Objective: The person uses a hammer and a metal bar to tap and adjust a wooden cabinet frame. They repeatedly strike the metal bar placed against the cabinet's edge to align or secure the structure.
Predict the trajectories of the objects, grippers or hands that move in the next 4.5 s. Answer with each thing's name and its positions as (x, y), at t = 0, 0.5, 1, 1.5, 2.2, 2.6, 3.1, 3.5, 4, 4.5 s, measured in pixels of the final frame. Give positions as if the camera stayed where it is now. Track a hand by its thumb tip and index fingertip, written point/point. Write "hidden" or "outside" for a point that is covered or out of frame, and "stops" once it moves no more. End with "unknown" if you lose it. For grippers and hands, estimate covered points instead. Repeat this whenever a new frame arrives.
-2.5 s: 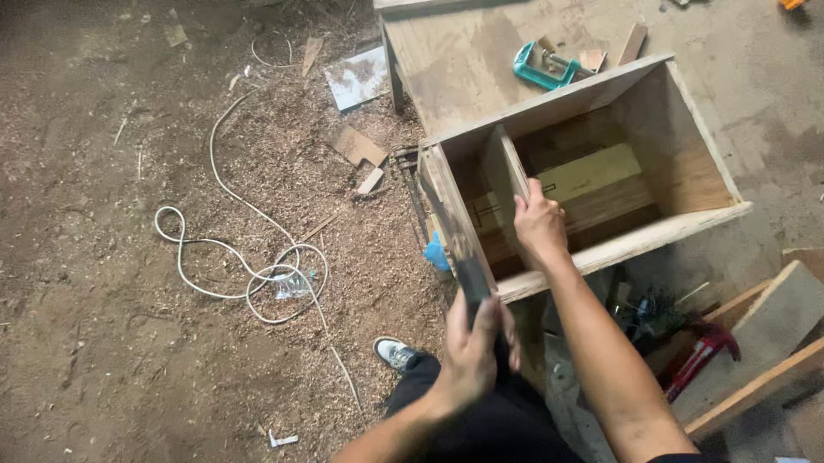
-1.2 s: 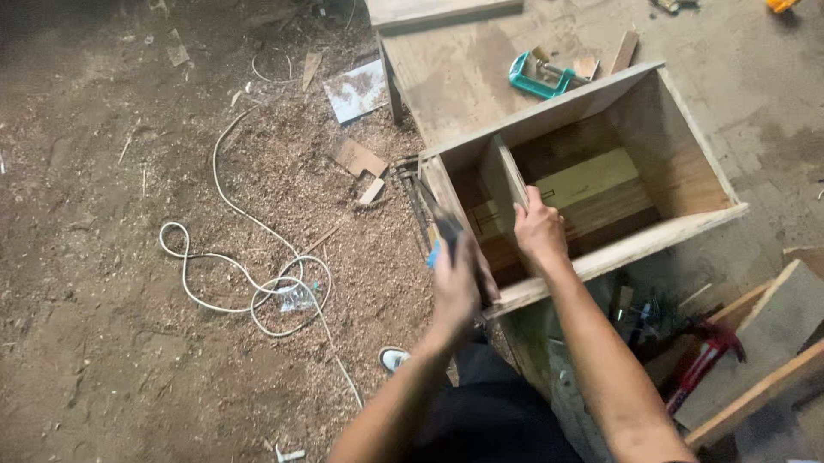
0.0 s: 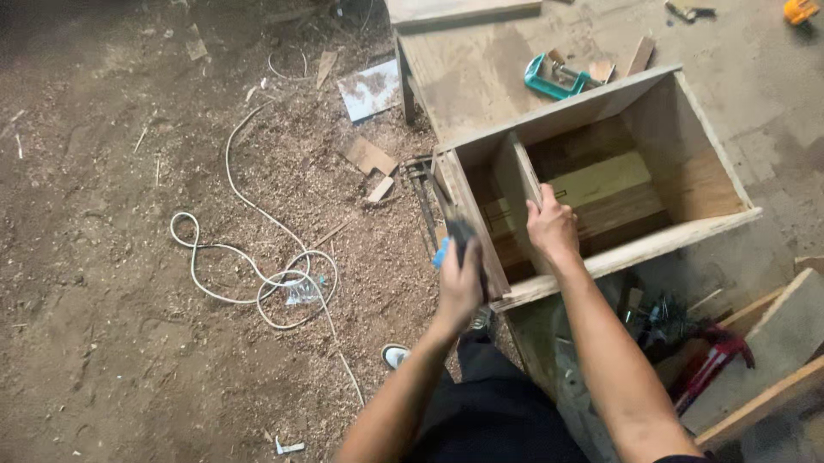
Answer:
hand saw with black handle: (448, 212) (446, 206) (453, 210) (456, 226) (456, 202) (578, 216) (657, 296) (673, 317) (665, 312) (674, 335)
long orange-brown wooden stick: (766, 405) (766, 405) (766, 405) (766, 405) (766, 405) (766, 405) (766, 405) (766, 405) (766, 405) (770, 447)
left hand: (474, 247)/(479, 245) (472, 221)/(477, 228) (491, 242)/(493, 250) (492, 284)/(491, 278) (537, 322)/(517, 295) (575, 359)/(580, 326) (598, 406)/(613, 388) (606, 419)/(619, 400) (604, 408)/(620, 391) (606, 425)/(622, 408)
right hand: (528, 203)/(539, 186) (529, 201)/(540, 185) (526, 202)/(536, 188) (526, 199)/(536, 185) (548, 206)/(552, 194) (597, 303)/(607, 291) (593, 374)/(619, 369) (585, 390)/(595, 381) (596, 397)/(615, 391) (661, 447)/outside

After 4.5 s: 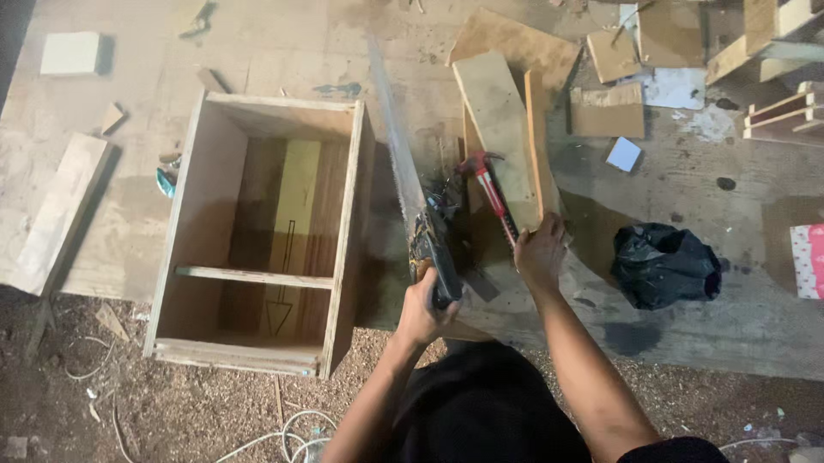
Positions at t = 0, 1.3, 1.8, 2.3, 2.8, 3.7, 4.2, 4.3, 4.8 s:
hand saw with black handle: (411, 199) (392, 212) (386, 238) (231, 303) (187, 370) (159, 378) (165, 374) (165, 373) (163, 362)
long orange-brown wooden stick: (538, 167) (438, 211) (459, 370) (410, 362) outside outside outside outside outside
left hand: (457, 299)/(449, 278) (446, 285)/(432, 254) (431, 329)/(419, 302) (349, 373)/(331, 371) (312, 396)/(301, 394) (294, 380)/(265, 374) (298, 384)/(259, 369) (296, 383)/(263, 373) (299, 368)/(277, 363)
right hand: (525, 232)/(547, 213) (470, 274)/(475, 258) (440, 305)/(444, 280) (369, 345)/(362, 319) (323, 376)/(308, 348) (273, 387)/(257, 367) (291, 413)/(259, 384) (277, 409)/(258, 384) (289, 393)/(272, 382)

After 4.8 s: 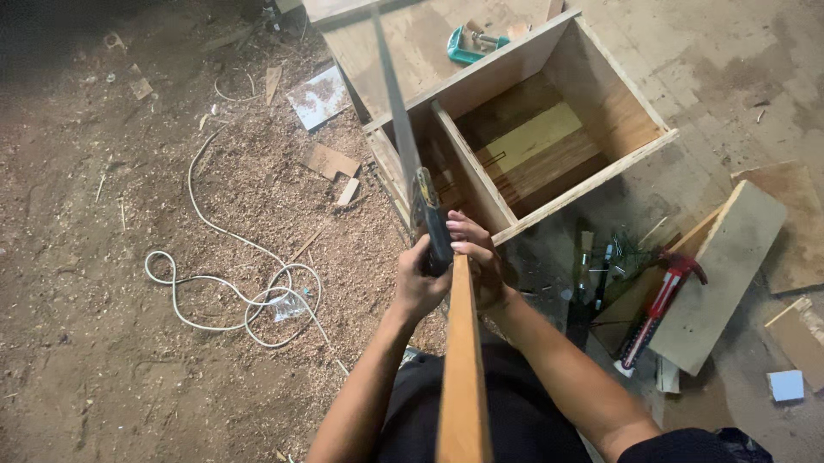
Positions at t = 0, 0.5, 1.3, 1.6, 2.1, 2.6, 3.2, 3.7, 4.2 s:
hand saw with black handle: (411, 161) (415, 159) (404, 169) (394, 163) (395, 159) (396, 161) (395, 154) (388, 164) (380, 180)
long orange-brown wooden stick: (463, 360) (452, 277) (464, 356) (480, 350) (479, 350) (488, 345) (494, 343) (518, 319) (505, 146)
left hand: (460, 261)/(453, 242) (455, 258)/(443, 254) (456, 263)/(445, 245) (453, 261)/(441, 240) (451, 253)/(440, 221) (450, 253)/(440, 222) (451, 246)/(436, 215) (450, 255)/(434, 228) (439, 256)/(430, 239)
right hand: (457, 266)/(458, 247) (448, 269)/(460, 237) (448, 265)/(451, 244) (447, 271)/(454, 250) (443, 277)/(452, 254) (442, 269)/(452, 246) (444, 256)/(458, 238) (469, 206)/(472, 210) (469, 221)/(471, 212)

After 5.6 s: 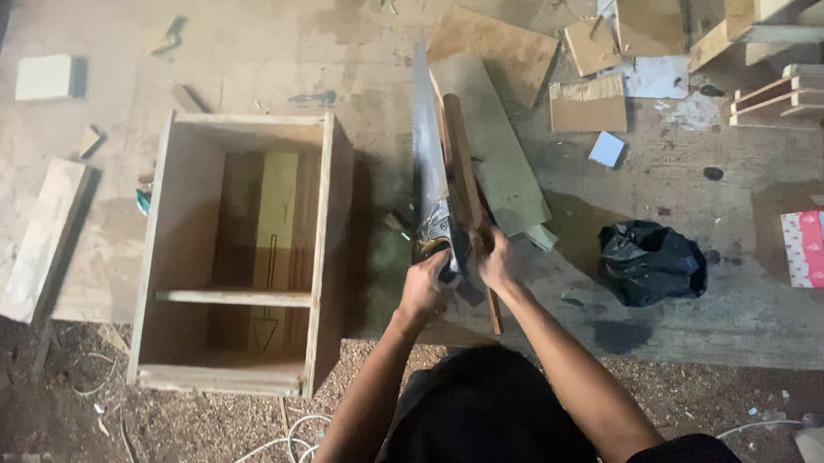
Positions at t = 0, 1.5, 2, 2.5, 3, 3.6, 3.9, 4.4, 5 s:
hand saw with black handle: (431, 180) (396, 122) stops
long orange-brown wooden stick: (469, 199) (467, 173) (467, 173) (466, 188) (418, 178) stops
red claw hammer: hidden hidden hidden hidden (468, 209) (434, 180) (325, 222) (251, 287) (249, 300)
wide chisel with wooden handle: hidden (394, 225) (378, 258) (379, 255) (384, 257) (366, 308) (299, 374) outside (223, 438)
left hand: (457, 278)/(450, 250) (406, 219)/(400, 227) (401, 240)/(394, 246) (395, 232)/(399, 250) (398, 233)/(397, 258) (389, 269)/(382, 296) (383, 341)/(368, 369) (310, 394)/(313, 421) (311, 376)/(298, 402)
right hand: (473, 231)/(480, 232) (458, 269)/(464, 247) (423, 257)/(423, 245) (492, 226)/(499, 224) (477, 248)/(488, 258) (445, 246)/(456, 252) (375, 274)/(387, 283) (321, 311)/(339, 315) (315, 318)/(336, 320)

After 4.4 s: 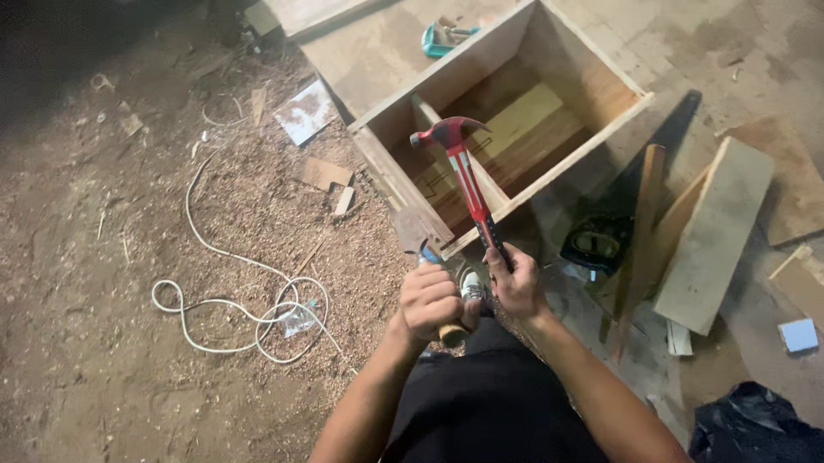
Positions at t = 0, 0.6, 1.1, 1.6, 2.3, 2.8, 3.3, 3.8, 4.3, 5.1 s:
red claw hammer: (469, 186) (452, 193) (451, 194) (454, 198) (471, 187) (493, 197) (627, 283) (696, 313) (723, 349) (723, 349)
wide chisel with wooden handle: (433, 273) (415, 256) (413, 252) (411, 252) (415, 248) (459, 280) (589, 314) (668, 321) (715, 295) (725, 340)
black plastic bag: (753, 427) (753, 427) (753, 427) (753, 427) (753, 427) (753, 427) (753, 427) (753, 427) (753, 427) (760, 266)
left hand: (474, 292)/(454, 310) (461, 281)/(433, 287) (454, 280)/(431, 290) (458, 276)/(432, 289) (460, 264)/(436, 261) (518, 321)/(506, 283) (654, 354)/(647, 325) (725, 393)/(707, 349) (725, 320)/(742, 301) (708, 320)/(708, 217)
right hand: (490, 250)/(488, 266) (478, 251)/(480, 267) (478, 250)/(479, 265) (482, 257)/(485, 270) (495, 258)/(481, 258) (522, 278)/(521, 266) (598, 344)/(584, 356) (653, 366)/(637, 370) (788, 388)/outside (736, 301)/(752, 304)

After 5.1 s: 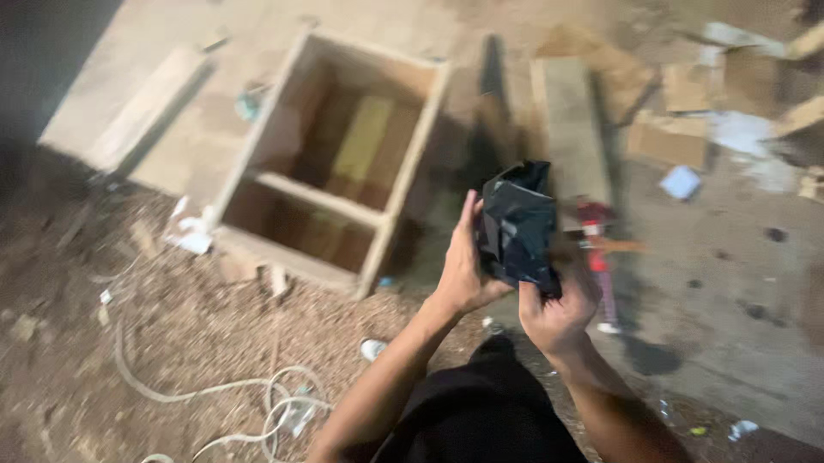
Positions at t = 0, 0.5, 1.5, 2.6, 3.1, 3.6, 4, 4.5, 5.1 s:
red claw hammer: (599, 264) (599, 264) (599, 264) (599, 264) (599, 264) (599, 264) (599, 264) (554, 219) (655, 267)
wide chisel with wooden handle: (595, 244) (595, 244) (595, 244) (595, 244) (595, 244) (595, 244) (595, 244) (530, 224) (629, 277)
black plastic bag: (518, 229) (188, 289) (87, 196) outside hidden hidden hidden hidden hidden
left hand: (526, 281)/(473, 196) (234, 302)/(229, 288) (131, 213)/(125, 210) (126, 137)/(120, 110) (369, 275)/(389, 249) (497, 283)/(519, 280) (561, 240)/(572, 215) (578, 239)/(582, 230) (678, 305)/(695, 294)
right hand: (524, 263)/(534, 260) (168, 339)/(162, 296) (131, 206)/(150, 198) (112, 145)/(131, 124) (358, 258)/(397, 255) (490, 280)/(504, 277) (530, 261)/(544, 254) (538, 264)/(541, 271) (634, 309)/(642, 313)

